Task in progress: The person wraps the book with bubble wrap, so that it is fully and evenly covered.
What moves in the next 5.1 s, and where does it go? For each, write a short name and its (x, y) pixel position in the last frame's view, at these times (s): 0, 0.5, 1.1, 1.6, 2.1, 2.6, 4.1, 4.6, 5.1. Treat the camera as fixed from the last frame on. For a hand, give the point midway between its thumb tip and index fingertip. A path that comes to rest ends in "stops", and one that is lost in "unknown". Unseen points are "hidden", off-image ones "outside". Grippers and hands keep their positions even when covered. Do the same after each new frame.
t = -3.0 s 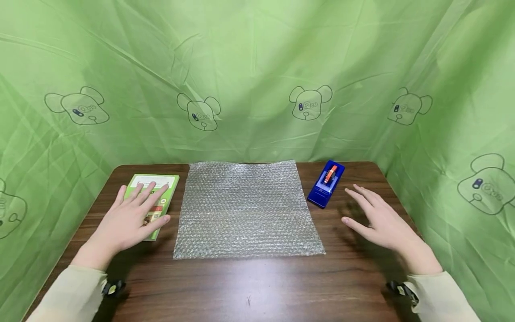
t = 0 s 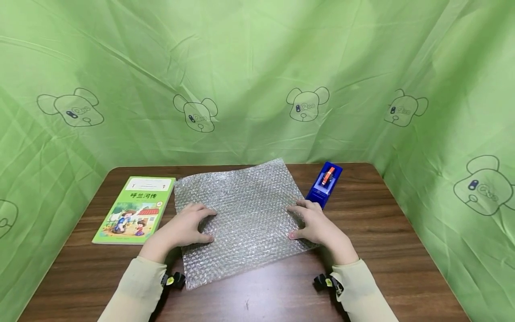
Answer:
clear bubble wrap sheet: (242, 216) (240, 220) (240, 226) (240, 226) (239, 227) (238, 228) (235, 230) stops
left hand: (212, 228) (216, 227) (209, 222) (211, 228) (213, 232) (208, 233) (201, 228) stops
right hand: (288, 223) (288, 223) (287, 224) (288, 224) (282, 226) (278, 232) (278, 223) (274, 223) (276, 228)

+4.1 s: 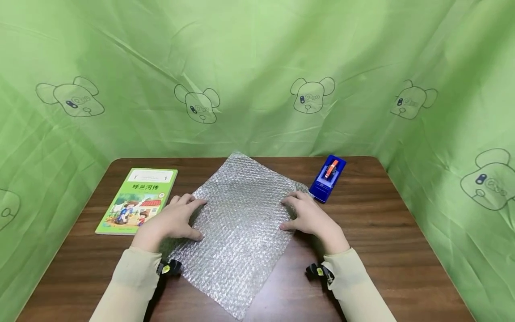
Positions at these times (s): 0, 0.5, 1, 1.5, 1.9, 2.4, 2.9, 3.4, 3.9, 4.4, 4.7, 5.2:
green illustrated book: (139, 200) (139, 200) (139, 200) (139, 200) (139, 200) (139, 200) (139, 200) (139, 200) (138, 201) (133, 198) (125, 187) (108, 169)
left hand: (203, 219) (205, 218) (203, 217) (203, 216) (203, 216) (166, 185) (119, 188) (124, 195) (115, 195) (108, 190) (97, 179) (74, 170)

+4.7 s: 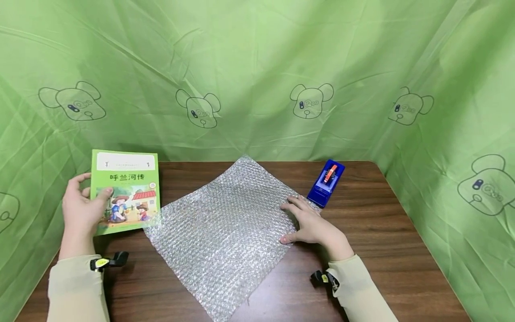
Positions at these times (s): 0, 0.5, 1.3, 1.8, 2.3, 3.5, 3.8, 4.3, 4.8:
green illustrated book: (126, 191) (109, 173) (179, 175) (219, 194) (242, 210) (244, 212) (242, 212) (240, 212) (238, 212)
left hand: (97, 182) (75, 173) (153, 169) (196, 184) (221, 198) (220, 205) stops

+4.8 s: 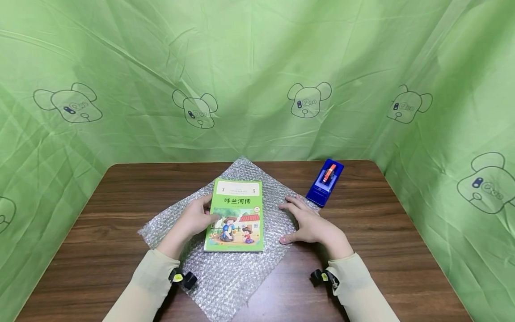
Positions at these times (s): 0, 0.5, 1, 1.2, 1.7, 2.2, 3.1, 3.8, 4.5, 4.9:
left hand: (215, 206) (215, 206) (213, 205) (213, 205) (213, 207) (213, 207) (211, 172) (222, 161) (229, 162) (235, 163)

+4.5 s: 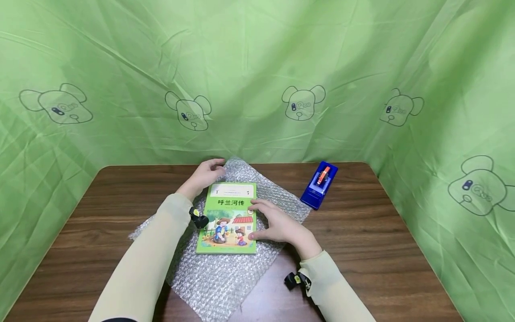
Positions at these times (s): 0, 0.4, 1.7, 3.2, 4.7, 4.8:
green illustrated book: (229, 216) (229, 216) (229, 216) (228, 204) stops
left hand: (223, 165) (228, 166) (230, 194) (226, 187) stops

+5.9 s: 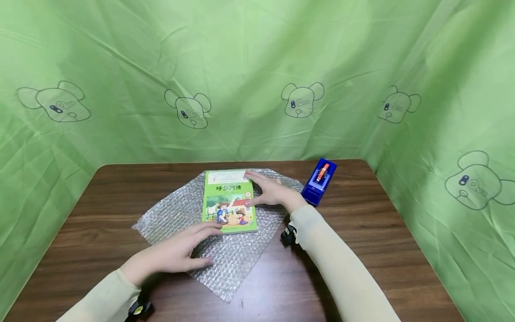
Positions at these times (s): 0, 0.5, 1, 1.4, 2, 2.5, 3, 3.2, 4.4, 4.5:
left hand: (215, 249) (214, 250) (210, 262) (210, 268) (213, 274) (213, 277) (216, 273) (218, 256) (221, 204) (221, 205)

